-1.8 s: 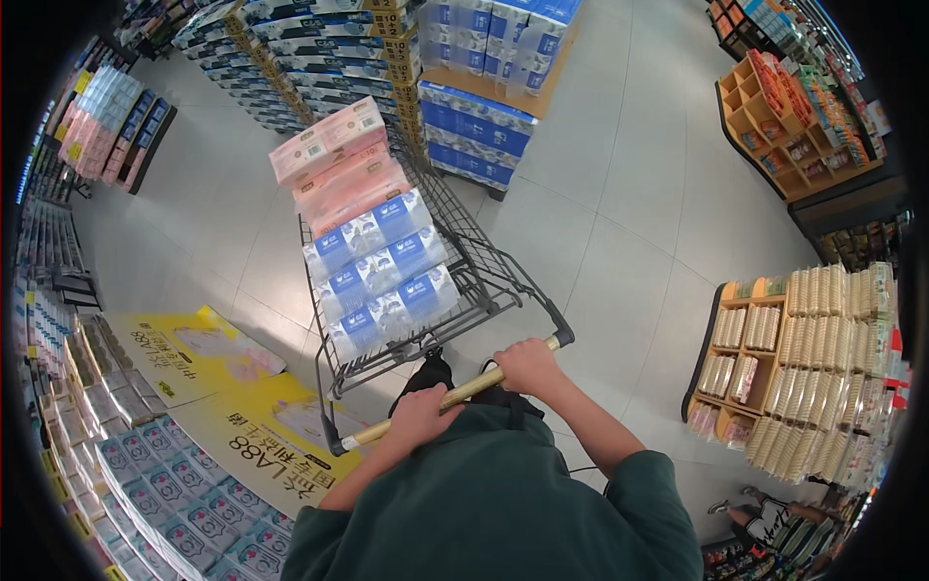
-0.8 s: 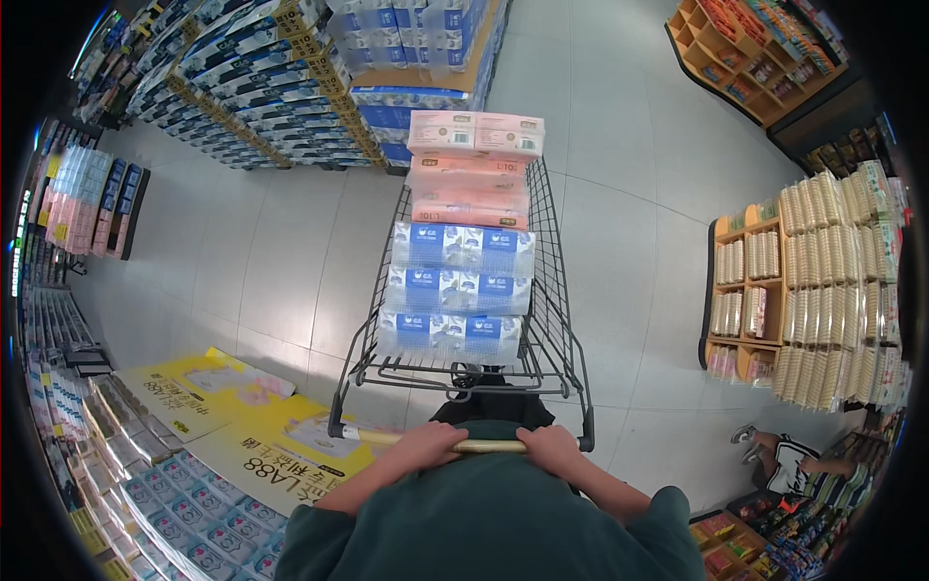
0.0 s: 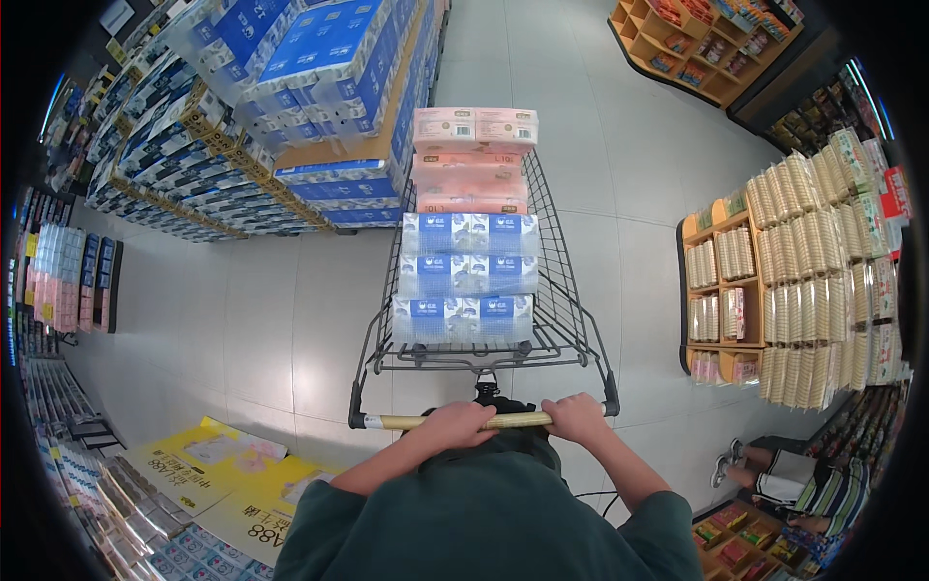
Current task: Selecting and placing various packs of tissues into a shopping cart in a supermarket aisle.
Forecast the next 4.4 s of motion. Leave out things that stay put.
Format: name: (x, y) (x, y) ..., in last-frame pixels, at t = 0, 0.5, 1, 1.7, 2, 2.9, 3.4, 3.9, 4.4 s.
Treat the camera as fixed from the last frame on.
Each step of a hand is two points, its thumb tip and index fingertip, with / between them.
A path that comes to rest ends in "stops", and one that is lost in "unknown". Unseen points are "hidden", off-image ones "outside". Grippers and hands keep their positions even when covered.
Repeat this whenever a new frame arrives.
wire shopping cart: (479, 288) (495, 196) (512, 123) (504, 58) (503, 45) (498, 57) (494, 33) stops
pink Camellia tissue pack: (475, 128) (475, 128) (475, 128) (475, 128) (475, 128) (475, 128) (485, 26) (491, 28) (500, 9)
left hand: (495, 433)/(483, 422) (518, 296)/(508, 288) (544, 166)/(533, 164) (518, 61)/(514, 62) (509, 46)/(505, 47) (475, 29)/(469, 26) outside outside outside
right hand: (548, 422)/(554, 414) (570, 293)/(577, 286) (574, 163)/(587, 164) (549, 68)/(557, 69) (538, 50)/(547, 49) outside outside outside outside/(495, 1)

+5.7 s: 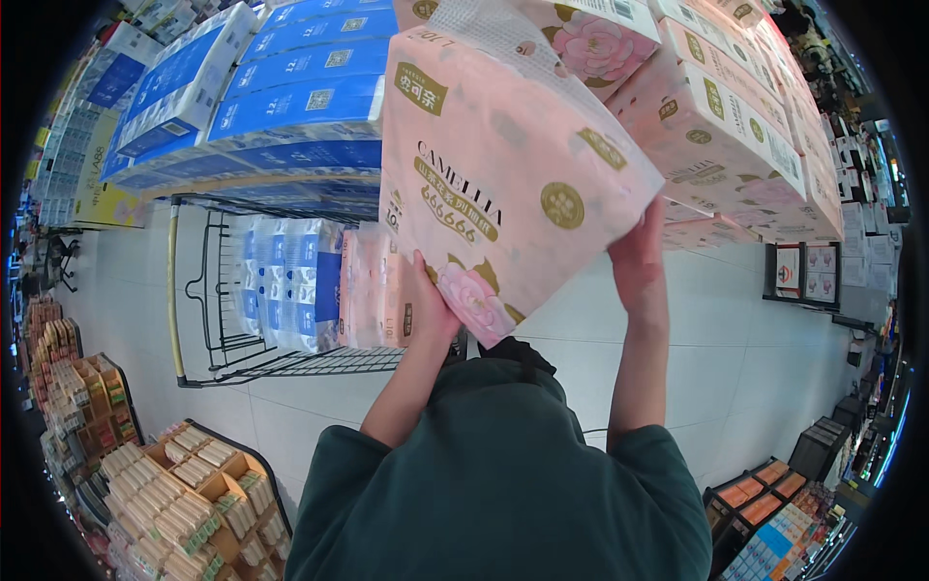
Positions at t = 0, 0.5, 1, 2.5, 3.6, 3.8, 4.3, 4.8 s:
pink Camellia tissue pack: (508, 182) (526, 140) (520, 65) (513, 67) stops
pink Camellia tissue pack: (392, 290) (392, 290) (392, 290) (407, 274) (399, 293) (402, 318) (415, 269) (560, 139)
left hand: (414, 253)/(453, 240) (544, 241)/(590, 259) (464, 146)/(450, 144) (417, 306)/(377, 286) (381, 355)/(350, 280) (348, 408)/(334, 302) (314, 335)/(327, 224) (409, 319)/(307, 250)
right hand: (632, 250)/(644, 167) (548, 147)/(569, 40) outside (424, 333)/(423, 302) (455, 315)/(460, 240) (453, 339)/(446, 244) (470, 346)/(497, 272) (645, 269)/(615, 226)

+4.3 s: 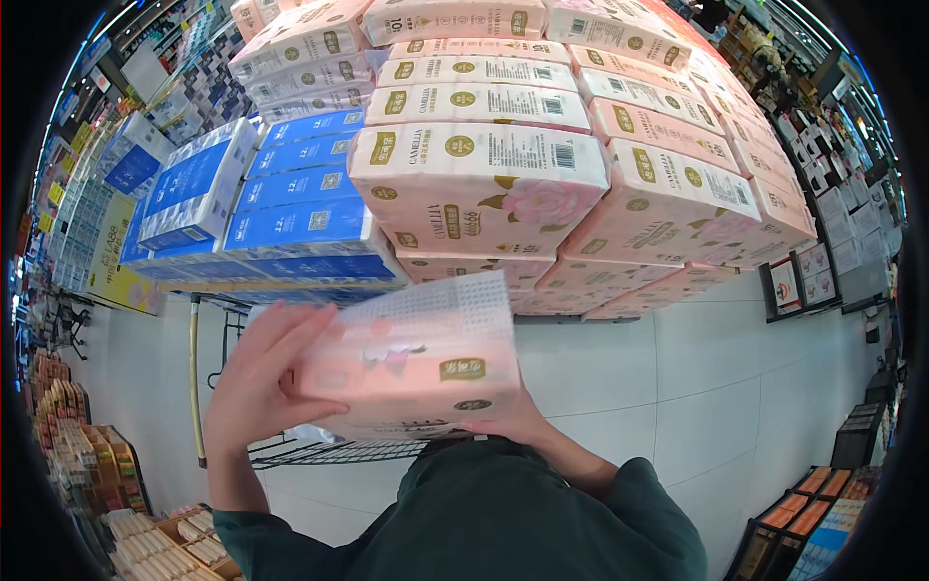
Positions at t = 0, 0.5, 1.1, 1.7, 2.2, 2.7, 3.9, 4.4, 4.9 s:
pink Camellia tissue pack: (406, 363) (510, 246) (679, 94) (665, 95) (694, 90) stops
pink Camellia tissue pack: (360, 373) (360, 373) (360, 373) (360, 373) (360, 373) (385, 377) (364, 368) (404, 292) (383, 179)
left hand: (330, 415)/(335, 331) (405, 402)/(320, 350) (624, 95)/(595, 62) (628, 68)/(620, 74) (466, 149)/(475, 136) (386, 419)/(356, 412) (293, 392)/(256, 366) (322, 401)/(331, 365) (263, 341)/(239, 284)
right hand: (464, 424)/(483, 360) (603, 336)/(577, 303) (745, 153)/(709, 135) (722, 125)/(690, 124) (652, 228)/(677, 177) (380, 380)/(374, 357) (425, 386)/(399, 312) (496, 237)/(503, 202) (595, 174)/(578, 126)

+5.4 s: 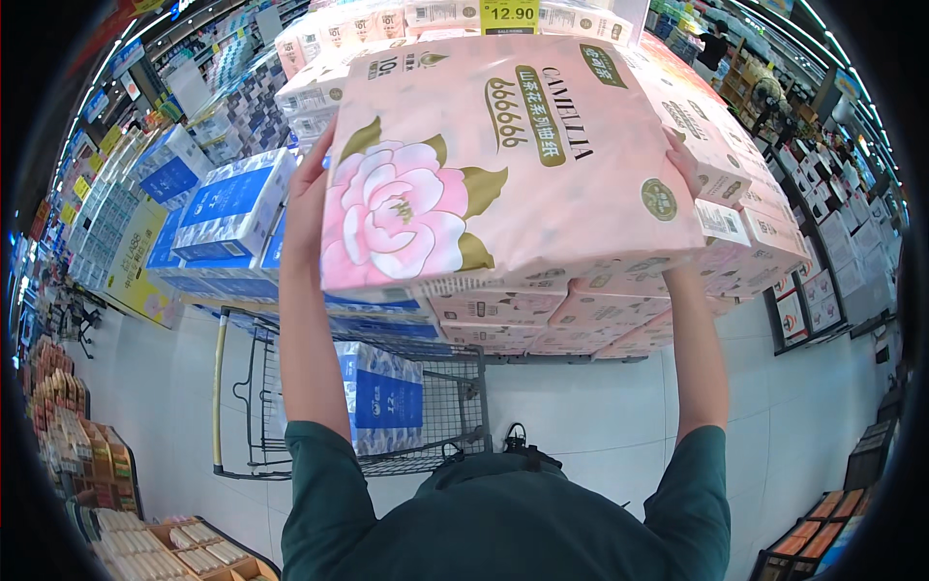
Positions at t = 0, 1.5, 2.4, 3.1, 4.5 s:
wire shopping cart: (360, 399) (360, 399) (338, 404) (313, 417) (246, 382)
pink Camellia tissue pack: (501, 167) (493, 123) (543, 103) (543, 103) hidden
left hand: (351, 153)/(353, 123) (427, 160)/(396, 129) (238, 423)/(223, 413) (222, 440)/(220, 443) (166, 407)/(163, 412)
right hand: (620, 186)/(651, 145) (582, 159)/(597, 115) (460, 463)/(455, 449) (358, 436)/(381, 405) (256, 413)/(275, 389)

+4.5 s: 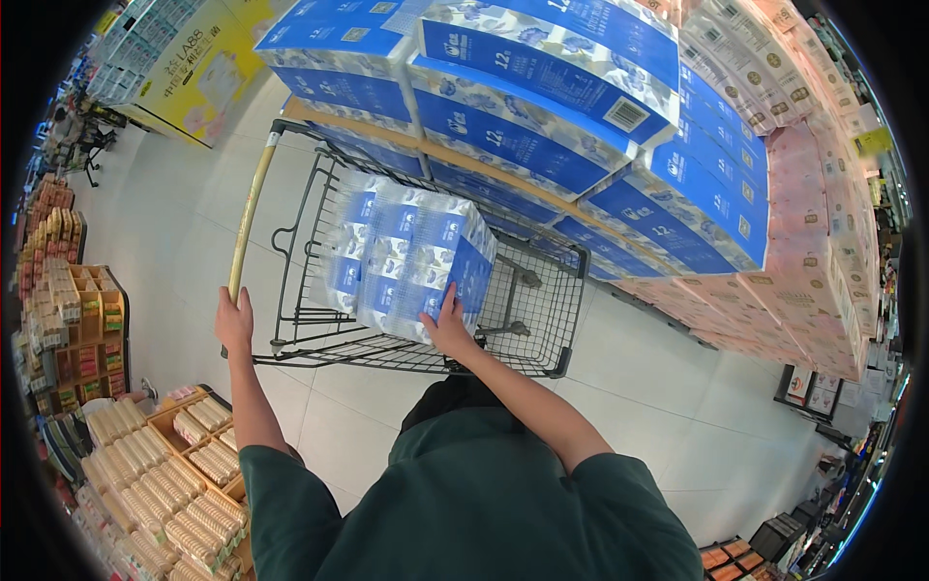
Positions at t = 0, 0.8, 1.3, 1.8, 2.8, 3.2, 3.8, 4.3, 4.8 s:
wire shopping cart: (418, 269) (323, 210) (280, 156) stops
blue Lotus tissue pack: (449, 269) (449, 269) (362, 226) (371, 217) (287, 237) (222, 117) outside outside outside
blue Lotus tissue pack: (395, 259) (395, 259) (395, 259) (395, 259) (395, 259) (395, 259) (395, 259) (395, 259) (318, 192)
left hand: (242, 289)/(232, 296) (201, 260)/(197, 267) (238, 238)/(232, 227) (389, 242)/(352, 206) (206, 303)/(179, 256) (124, 226)/(116, 213) outside outside (309, 191)/(296, 176)
right hand: (420, 316)/(457, 286) (360, 286)/(395, 256) (352, 280)/(386, 251) (355, 286)/(389, 256) (438, 213)/(404, 225) (299, 154)/(342, 96) outside outside (332, 178)/(342, 146)

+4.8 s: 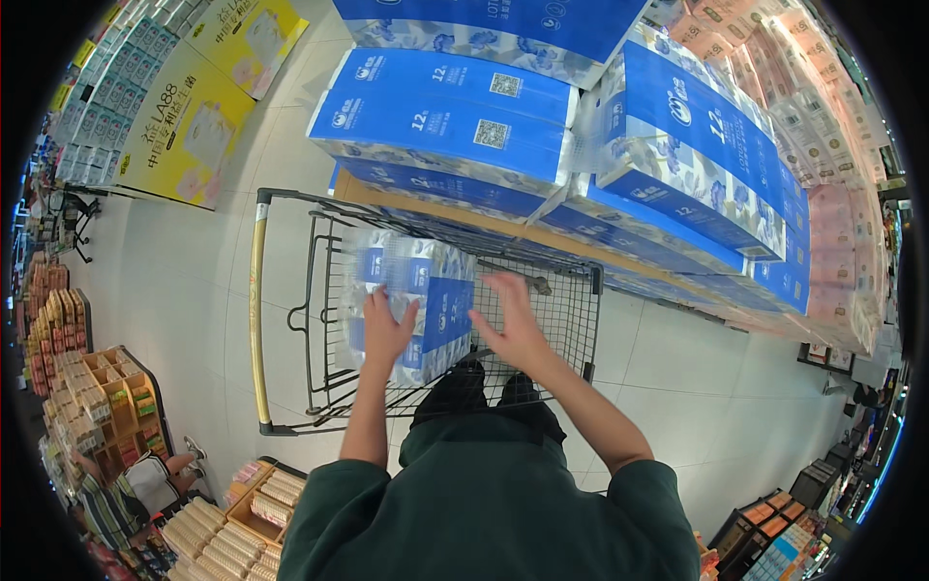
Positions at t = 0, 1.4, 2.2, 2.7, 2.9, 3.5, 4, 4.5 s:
blue Lotus tissue pack: (431, 308) (423, 400) (444, 29) (475, 31) (475, 30) (477, 45) stops
blue Lotus tissue pack: (369, 276) (369, 276) (369, 276) (369, 276) (369, 276) (369, 276) (403, 296) (412, 307)
left hand: (415, 304)/(388, 286) (368, 476)/(277, 426) (163, 76)/(170, 54) (302, 22)/(300, 15) (299, 21)/(297, 12) (354, 211)/(341, 201) (406, 306)/(362, 288) (415, 322)/(370, 292)
right hand: (477, 314)/(486, 279) (508, 306)/(469, 316) (627, 47)/(641, 18) (575, 41)/(605, 24) (576, 38)/(609, 20) (569, 230)/(643, 187) (493, 373)/(497, 343) (512, 367)/(519, 341)

